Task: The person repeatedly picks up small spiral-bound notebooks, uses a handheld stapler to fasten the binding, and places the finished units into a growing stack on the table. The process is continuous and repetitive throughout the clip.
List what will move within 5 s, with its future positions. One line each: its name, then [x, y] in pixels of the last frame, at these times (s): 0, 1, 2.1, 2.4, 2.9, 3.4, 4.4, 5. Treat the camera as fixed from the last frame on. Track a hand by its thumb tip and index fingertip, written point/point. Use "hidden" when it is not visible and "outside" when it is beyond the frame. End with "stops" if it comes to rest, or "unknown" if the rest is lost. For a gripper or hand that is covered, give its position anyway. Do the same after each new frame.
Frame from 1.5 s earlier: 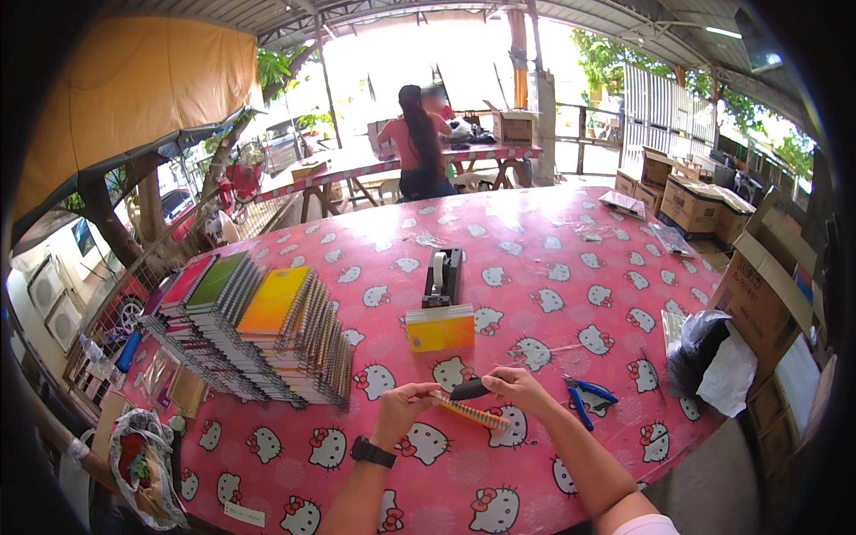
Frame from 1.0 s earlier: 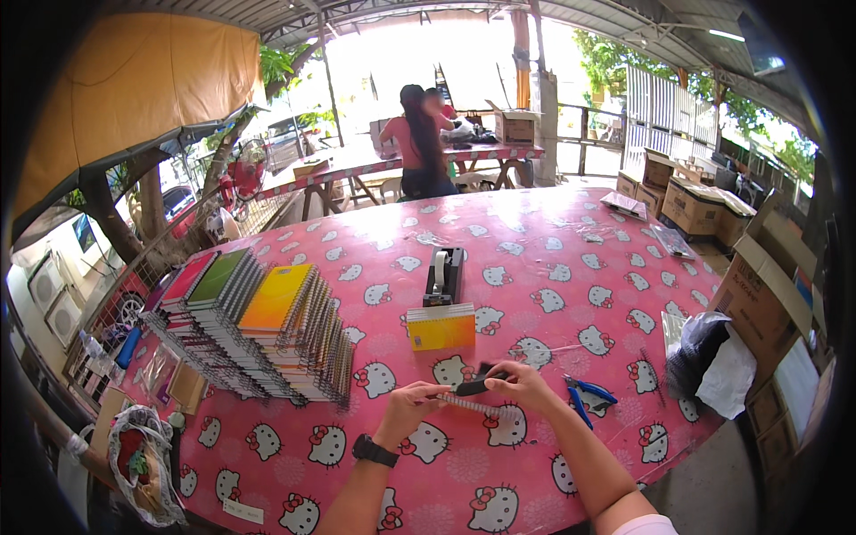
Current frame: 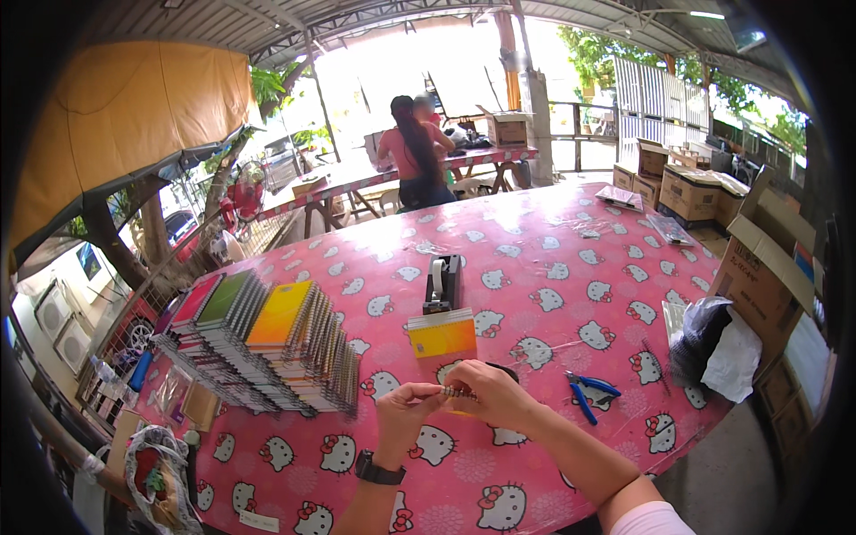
black curved rubber piece: [504, 370] [504, 370] [504, 370] [504, 370] [504, 370] [504, 370] [504, 370] [493, 387]
yellow-orange notebook: [459, 401] [445, 419] [277, 311] stops
yellow-orange notebook: [443, 338] [443, 338] [443, 338] [456, 336] [442, 390] [448, 411] [455, 417] [439, 422]
black spiral coil: [457, 393] hidden [297, 311] stops
black spiral coil: hidden hidden hidden hidden hidden hidden [497, 404] [509, 428]
left hand: [442, 396]/[440, 388] [427, 394]/[422, 389] [429, 341]/[426, 331] [449, 329]/[449, 319] [424, 392]/[423, 386] [431, 413]/[450, 390] [453, 414]/[456, 402] [482, 419]/[473, 412]
right hand: [448, 398]/[453, 383] [434, 396]/[435, 383] [506, 395]/[508, 391] [539, 397]/[543, 397] [655, 358]/[662, 354] [666, 323]/[667, 321] [494, 410]/[483, 402] [495, 408]/[491, 373]

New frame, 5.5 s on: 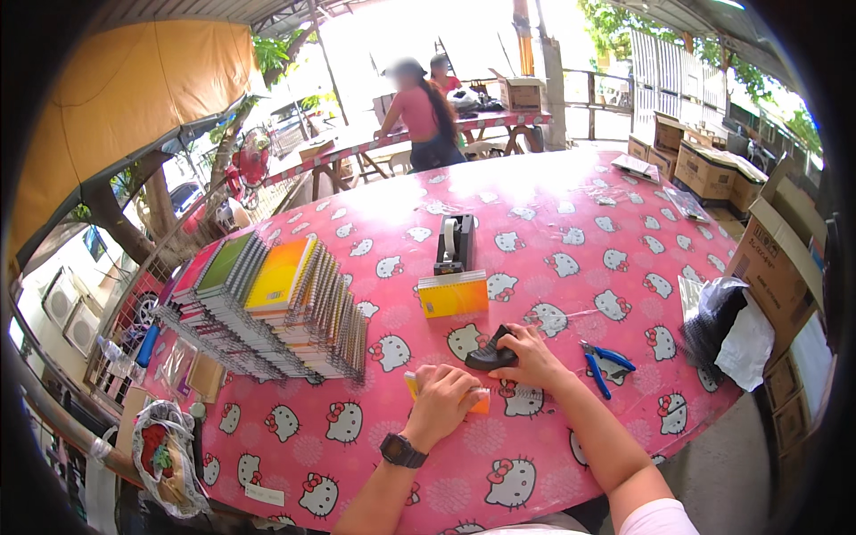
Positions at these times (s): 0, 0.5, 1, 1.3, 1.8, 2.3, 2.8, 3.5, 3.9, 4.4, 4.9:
black curved rubber piece: [491, 353] [499, 382] [493, 382] [484, 384] [482, 385] [484, 384] [483, 383] hidden hidden hidden [517, 358]
yellow-orange notebook: [449, 395] [451, 395] [453, 401] [458, 402] [458, 399] [470, 409] [472, 415] [491, 385] [488, 386] [506, 406] [489, 384]
black spiral coil: [515, 395] [507, 397] [504, 403] [489, 401] [492, 400] [490, 416] [484, 416] [494, 374] [492, 372] hidden hidden
left hand: [484, 396]/[476, 388] [463, 397]/[452, 387] [465, 400]/[459, 382] [470, 402]/[458, 360] [434, 391]/[430, 375] [444, 398]/[444, 387] [442, 400]/[447, 379] [476, 378]/[478, 367] [474, 374]/[474, 367] [482, 379]/[481, 371] [462, 358]/[462, 351]
right hand: [492, 377]/[494, 343] [509, 379]/[494, 374] [506, 376]/[485, 377] [494, 382]/[485, 378] [490, 388]/[479, 381] [490, 391]/[484, 381] [485, 388]/[479, 382] [483, 384]/[488, 362] [486, 377]/[487, 362] [485, 383]/[498, 372] [498, 370]/[503, 331]

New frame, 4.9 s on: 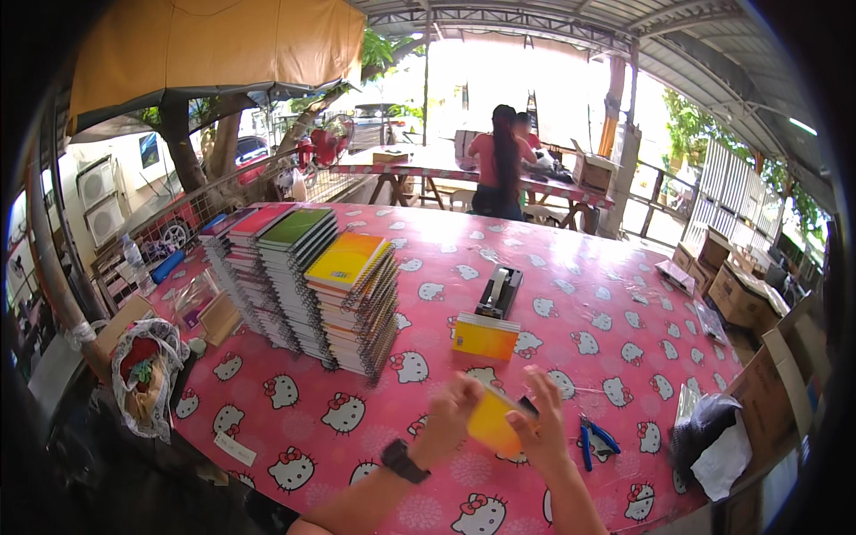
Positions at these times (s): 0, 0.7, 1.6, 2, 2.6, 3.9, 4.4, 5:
black curved rubber piece: [527, 405] [505, 422] [512, 419] [517, 418] [522, 410] stops
yellow-orange notebook: [496, 420] [333, 263] [342, 257] stops
yellow-orange notebook: [484, 340] [484, 340] [484, 340] [484, 344] [476, 372] [454, 410] [452, 413] [457, 425]
black spiral coil: hidden hidden hidden hidden hidden hidden [519, 418] [497, 438]
left hand: [478, 391]/[479, 385] [361, 228]/[357, 217] [486, 344]/[492, 333] [481, 338]/[486, 324] [467, 367]/[469, 357] [466, 405]/[478, 396] [472, 418]/[481, 410] [472, 432]/[479, 422]
right hand: [507, 410]/[523, 378] [510, 425]/[511, 410] [502, 431]/[500, 422] [504, 432]/[502, 424] [659, 430]/[670, 421] [669, 393]/[670, 388] [502, 421]/[499, 403] [489, 445]/[481, 431]

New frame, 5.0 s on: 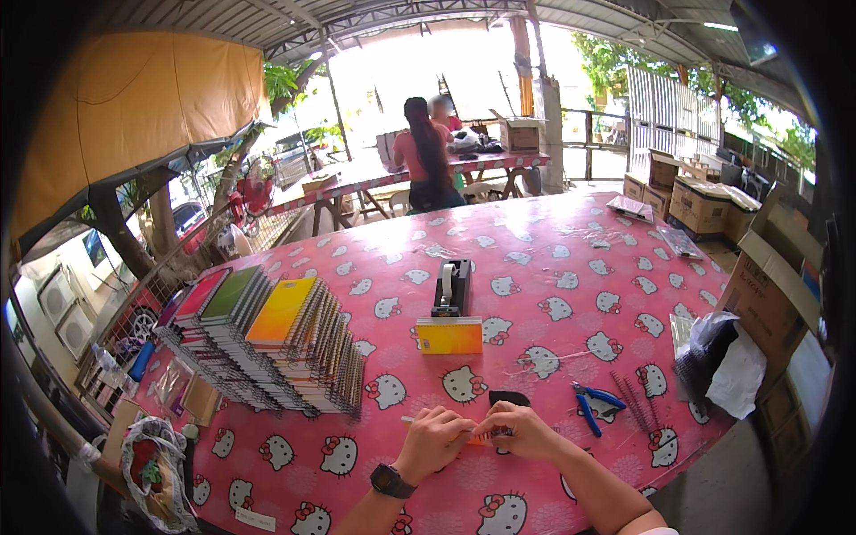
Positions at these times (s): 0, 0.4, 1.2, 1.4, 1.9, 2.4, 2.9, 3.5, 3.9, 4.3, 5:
black curved rubber piece: [508, 400] [508, 400] [508, 400] [508, 400] [507, 415] [501, 417] [497, 426] [493, 424] [482, 423] [481, 416] [520, 405]
yellow-orange notebook: [452, 433] [450, 433] [451, 433] [450, 431] [453, 433] [452, 435] [455, 438] [462, 440] [468, 440] [469, 435] [476, 427]
black spiral coil: [495, 435] [497, 431] [498, 432] [498, 432] [516, 440] [512, 446] [514, 446] [506, 449] [495, 443] [482, 432] [466, 407]
left hand: [469, 436]/[472, 425] [466, 434]/[471, 425] [478, 440]/[483, 423] [478, 440]/[483, 422] [480, 439]/[480, 424] [459, 437]/[449, 425] [460, 440]/[453, 431] [469, 441]/[457, 395] [469, 441]/[459, 391] [443, 431]/[445, 415] [459, 409]/[458, 395]
right hand: [490, 444]/[476, 434] [494, 438]/[480, 426] [498, 432]/[484, 412] [501, 433]/[483, 415] [511, 435]/[512, 388] [497, 442]/[495, 404] [513, 432]/[487, 425] [488, 431]/[485, 420] [481, 429]/[478, 420] [480, 423]/[480, 412] [467, 414]/[473, 390]

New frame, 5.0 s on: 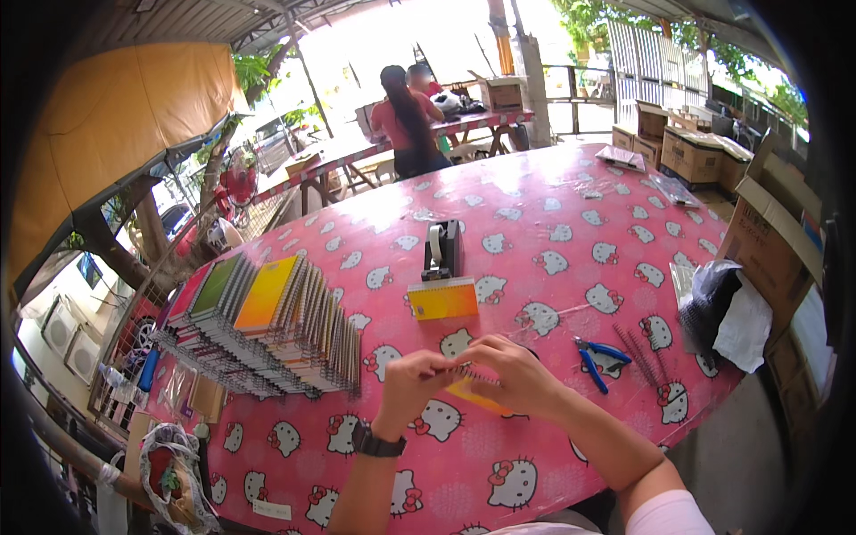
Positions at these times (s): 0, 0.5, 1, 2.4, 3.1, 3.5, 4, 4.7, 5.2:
yellow-orange notebook: [475, 393] [456, 366] [470, 383] [255, 294] stops
yellow-orange notebook: [443, 301] [443, 301] [443, 301] [443, 301] [443, 300] [440, 301] [452, 368] [473, 379] [472, 383]
black spiral coil: [461, 373] [447, 343] hidden [277, 292] hidden hidden hidden [280, 296] [280, 296]
black spiral coil: [627, 352] [627, 352] [627, 352] [627, 352] [637, 357] [641, 359] [646, 362] [513, 358] [512, 367]
left hand: [454, 376]/[452, 362] [438, 348]/[404, 315] [451, 358]/[418, 343] [245, 307]/[235, 305] [434, 294]/[435, 282] [429, 286]/[430, 283] [435, 352]/[435, 350] [462, 374]/[464, 365] [462, 376]/[463, 370]
right hand: [462, 381]/[466, 355] [452, 352]/[448, 334] [446, 366]/[466, 345] [496, 309]/[497, 296] [579, 340]/[578, 334] [604, 323]/[605, 322] [605, 333]/[612, 329] [503, 364]/[494, 350] [503, 377]/[499, 361]

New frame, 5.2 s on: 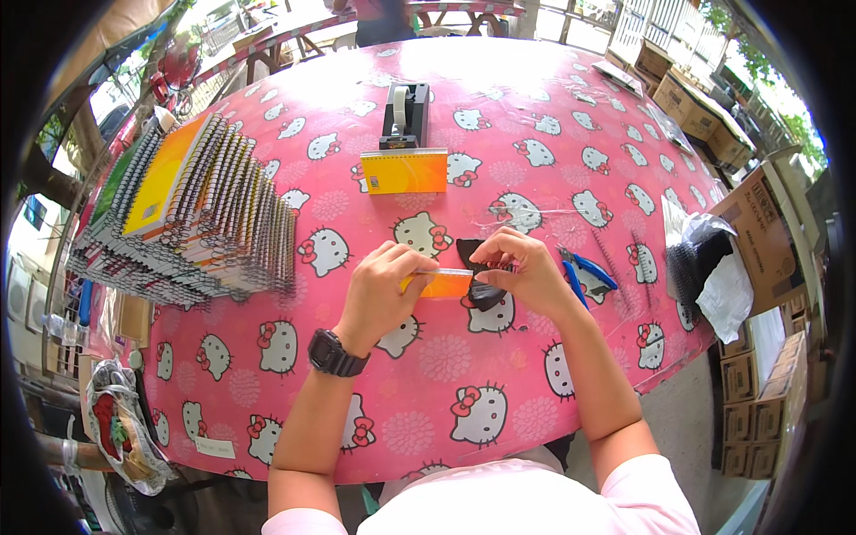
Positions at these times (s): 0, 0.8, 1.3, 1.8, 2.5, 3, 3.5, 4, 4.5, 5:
black curved rubber piece: [481, 277] [481, 277] [484, 273] [477, 270] [468, 278] [455, 295] [447, 277] [465, 267] [457, 282] [447, 285]
yellow-orange notebook: [439, 284] [434, 285] [421, 295] [413, 290] [418, 303] [438, 314] [430, 301] [443, 310] [437, 307] [434, 309]
black spiral coil: [498, 273] [499, 282] [504, 308] [503, 310] [503, 315] [486, 310] [468, 305] [461, 302] [455, 308] [453, 309]
left hand: [427, 274]/[429, 267] [445, 279]/[448, 267] [460, 299]/[463, 281] [454, 294]/[448, 280] [423, 305]/[416, 260] [436, 309]/[419, 250] [418, 304]/[417, 276] [422, 301]/[418, 285] [419, 298]/[410, 256] [398, 290]/[402, 271]
right hand: [478, 280]/[475, 259] [477, 285]/[468, 240] [482, 283]/[472, 241] [477, 303]/[474, 254] [479, 296]/[463, 279] [465, 286]/[465, 271] [470, 281]/[457, 271] [485, 283]/[476, 266] [485, 290]/[468, 271] [475, 290]/[459, 270]

